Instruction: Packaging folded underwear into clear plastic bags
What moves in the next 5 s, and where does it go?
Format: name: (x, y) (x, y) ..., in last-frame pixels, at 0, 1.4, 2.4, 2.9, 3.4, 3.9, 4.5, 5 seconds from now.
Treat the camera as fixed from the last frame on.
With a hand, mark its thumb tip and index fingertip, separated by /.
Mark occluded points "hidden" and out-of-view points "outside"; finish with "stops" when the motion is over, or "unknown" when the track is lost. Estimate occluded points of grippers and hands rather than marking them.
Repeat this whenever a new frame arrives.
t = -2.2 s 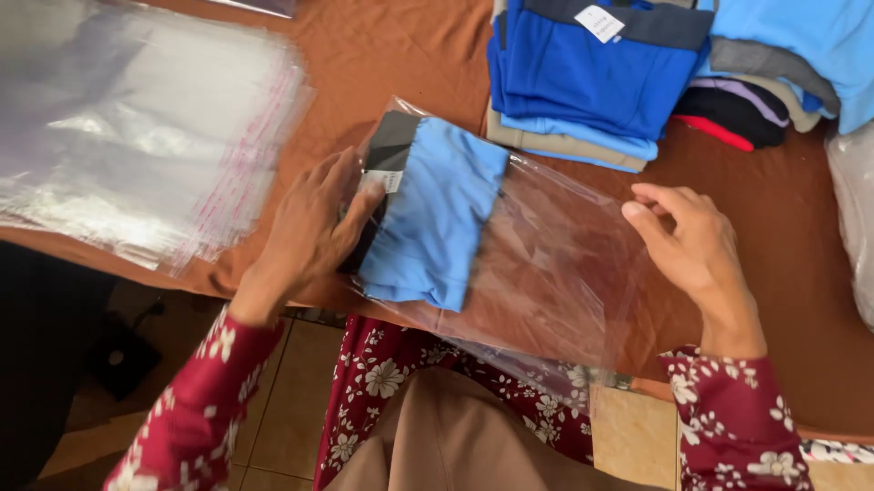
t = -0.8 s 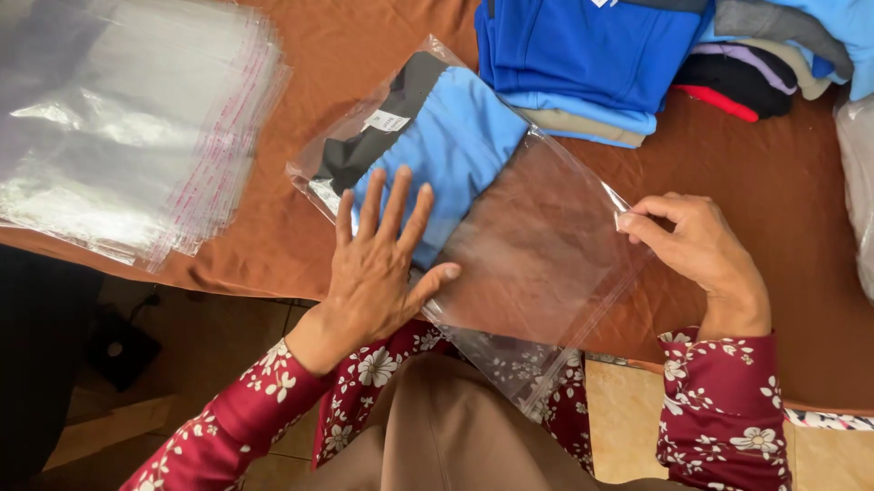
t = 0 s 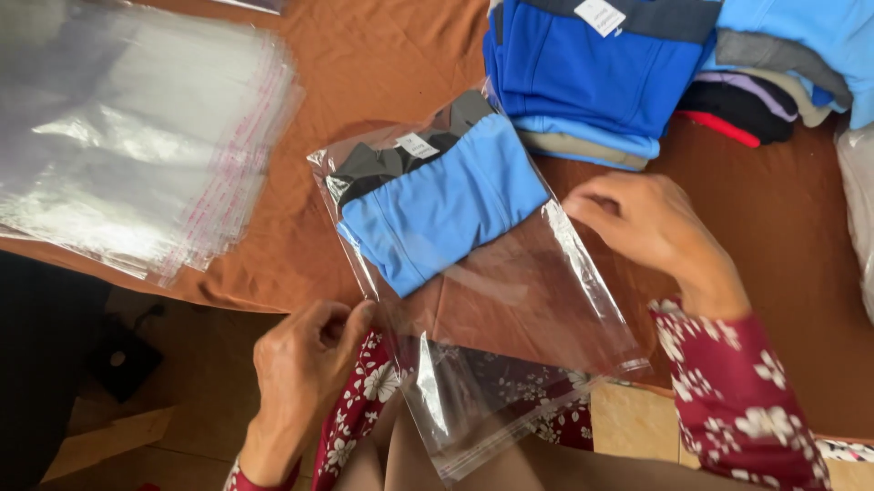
clear plastic bag with folded light blue underwear: (440, 200) (433, 234) (434, 210) (430, 212) (429, 217) (430, 213) (427, 220) (435, 212)
left hand: (366, 308)/(347, 321) (330, 178)/(318, 173) (330, 111)/(330, 112) (312, 224)/(296, 222) (322, 284)/(308, 283) (332, 279)/(321, 276) (330, 313)/(331, 304) (309, 285)/(319, 276)
right hand: (579, 209)/(578, 203) (508, 133)/(505, 144) (532, 133)/(533, 134) (562, 236)/(559, 254) (544, 284)/(543, 291) (539, 277)/(533, 280) (536, 281)/(536, 295) (574, 268)/(562, 258)

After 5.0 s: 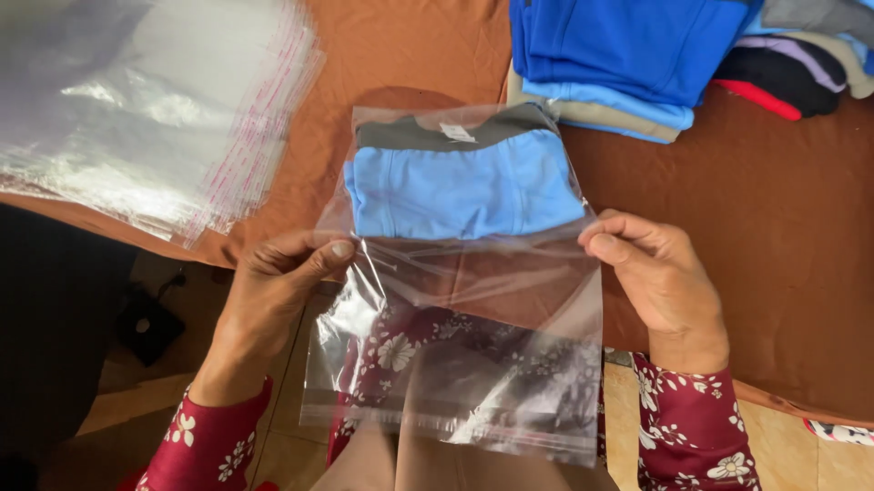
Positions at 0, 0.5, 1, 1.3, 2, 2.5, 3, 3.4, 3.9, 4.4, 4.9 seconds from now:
clear plastic bag with folded light blue underwear: (464, 184) (519, 210) (516, 207) (513, 198) (512, 193) (497, 189) (487, 226) (484, 225) (486, 228) stops
left hand: (338, 251)/(347, 243) (366, 208)/(374, 170) (379, 192)/(369, 168) (380, 188)/(355, 164) (404, 181)/(390, 168) (399, 227)/(392, 228) (397, 327)/(402, 258) (498, 248)/(465, 158) (505, 256)/(469, 174) (503, 259)/(470, 178) (503, 259)/(470, 187)
right hand: (603, 246)/(591, 236) (706, 211)/(702, 194) (685, 201)/(695, 184) (689, 197)/(700, 173) (668, 180)/(682, 164) (617, 227)/(619, 228) (644, 283)/(606, 275) (493, 236)/(496, 168) (493, 246)/(499, 179) (488, 253)/(496, 187) (488, 257)/(494, 195)

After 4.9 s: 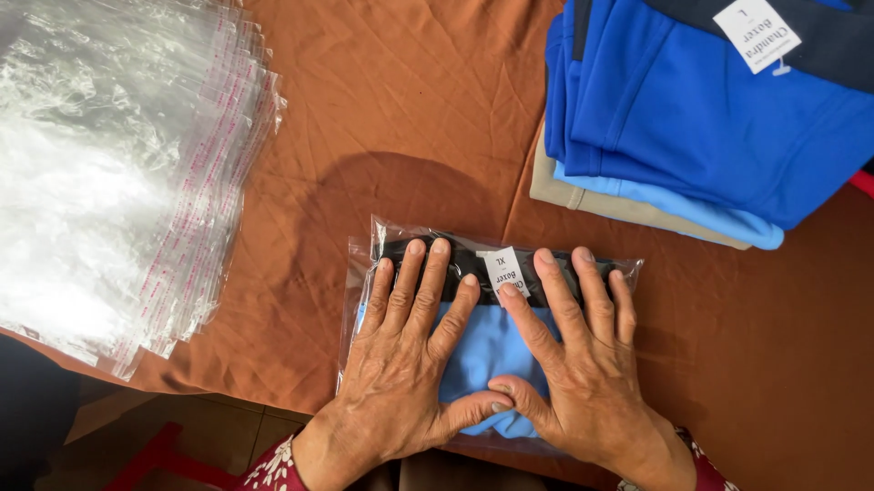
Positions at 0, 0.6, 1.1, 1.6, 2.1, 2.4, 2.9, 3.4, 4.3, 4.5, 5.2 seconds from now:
clear plastic bag with folded light blue underwear: (492, 341) (497, 343) (499, 362) (490, 357) (493, 351) (495, 351) (485, 372) (496, 343) (495, 348) (497, 342) (491, 349)
left hand: (510, 402)/(473, 279) (508, 402)/(473, 277) (510, 416)/(477, 276) (532, 431)/(486, 288) (531, 426)/(488, 280) (529, 420)/(485, 278) (493, 490)/(435, 392) (494, 473)/(452, 390) (495, 372)/(443, 266) (494, 370)/(443, 263) (521, 413)/(486, 293)
right hand: (491, 383)/(506, 289) (497, 379)/(512, 289) (533, 375)/(538, 280) (501, 372)/(502, 289) (498, 366)/(504, 288) (497, 370)/(508, 289) (444, 356)/(434, 264) (401, 336)/(388, 251) (520, 388)/(534, 301) (521, 385)/(534, 301) (502, 390)/(505, 299)

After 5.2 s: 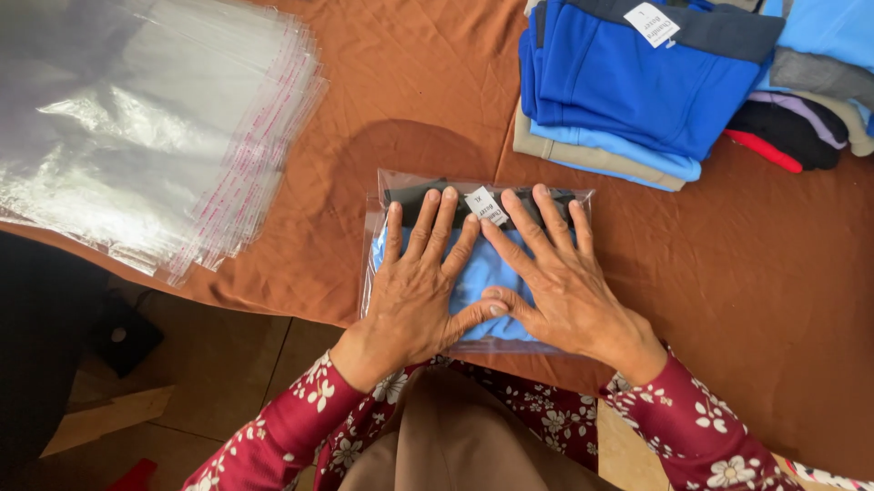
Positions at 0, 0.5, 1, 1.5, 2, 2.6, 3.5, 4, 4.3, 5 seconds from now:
left hand: (504, 308)/(472, 216) (504, 302)/(471, 215) (472, 355)/(439, 257) (367, 346)/(353, 342) (367, 345)/(362, 348) (359, 344)/(362, 351) (377, 331)/(377, 354) (377, 325)/(378, 352) (385, 326)/(389, 335) (388, 312)/(387, 289)
right hand: (488, 296)/(486, 224) (488, 292)/(486, 219) (502, 296)/(496, 232) (419, 194)/(410, 180) (396, 176)/(403, 180) (519, 188)/(522, 182) (598, 326)/(604, 335) (594, 309)/(603, 319) (582, 317)/(593, 316) (592, 332)/(578, 300)

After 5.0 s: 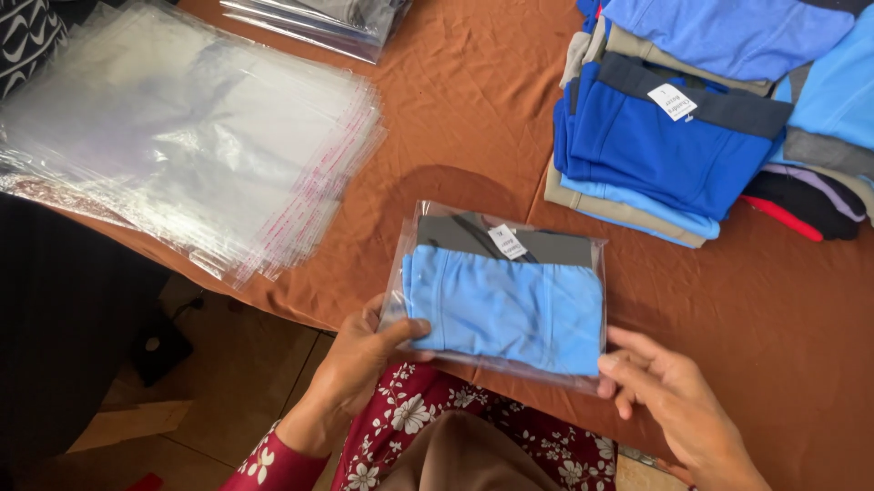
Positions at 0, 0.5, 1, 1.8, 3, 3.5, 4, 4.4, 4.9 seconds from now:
clear plastic bag with folded light blue underwear: (503, 296) (507, 300) (503, 289) (504, 290) (504, 275) (503, 264) (503, 269) (505, 278) (498, 299)
left hand: (423, 328)/(422, 308) (425, 333)/(434, 300) (401, 325)/(404, 289) (408, 292)/(388, 249) (405, 308)/(408, 309) (399, 306)/(408, 302) (394, 297)/(404, 300) (396, 305)/(402, 303) (387, 340)/(388, 347)
right hand: (610, 366)/(597, 338) (624, 384)/(610, 372) (609, 345)/(614, 295) (597, 335)/(603, 291) (604, 350)/(607, 348) (599, 346)/(599, 337) (605, 343)/(601, 339) (603, 369)/(601, 362) (594, 390)/(597, 385)

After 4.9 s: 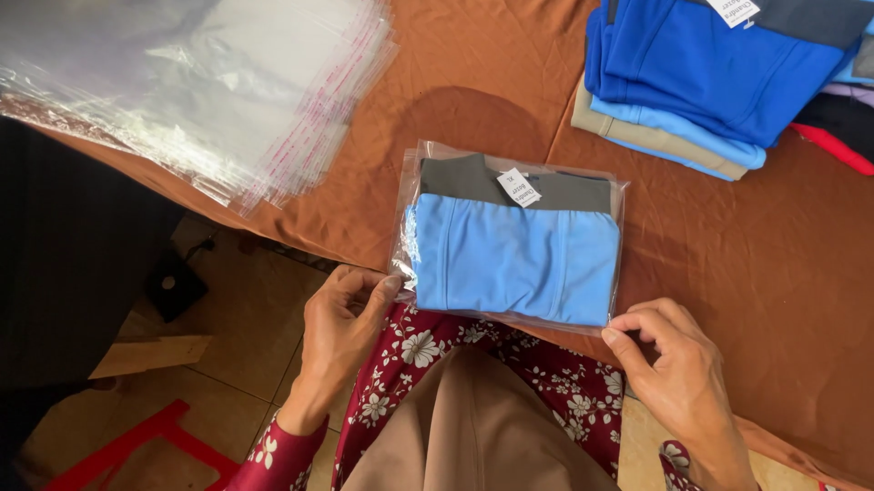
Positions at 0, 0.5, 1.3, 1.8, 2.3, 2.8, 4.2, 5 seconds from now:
clear plastic bag with folded light blue underwear: (513, 241) (514, 237) (510, 242) (519, 246) (526, 238) (526, 241) (520, 235) (520, 259)
left hand: (394, 283)/(396, 291) (397, 272)/(399, 304) (406, 302)/(398, 330) (428, 321)/(428, 345) (557, 294)/(528, 200) (558, 297)/(525, 209) (524, 265)/(489, 186) (437, 304)/(438, 321)
right hand: (612, 337)/(616, 333) (595, 336)/(608, 302) (624, 331)/(625, 329) (640, 323)/(644, 326) (535, 264)/(555, 197) (535, 264)/(550, 205) (540, 263)/(557, 205) (618, 292)/(628, 283)

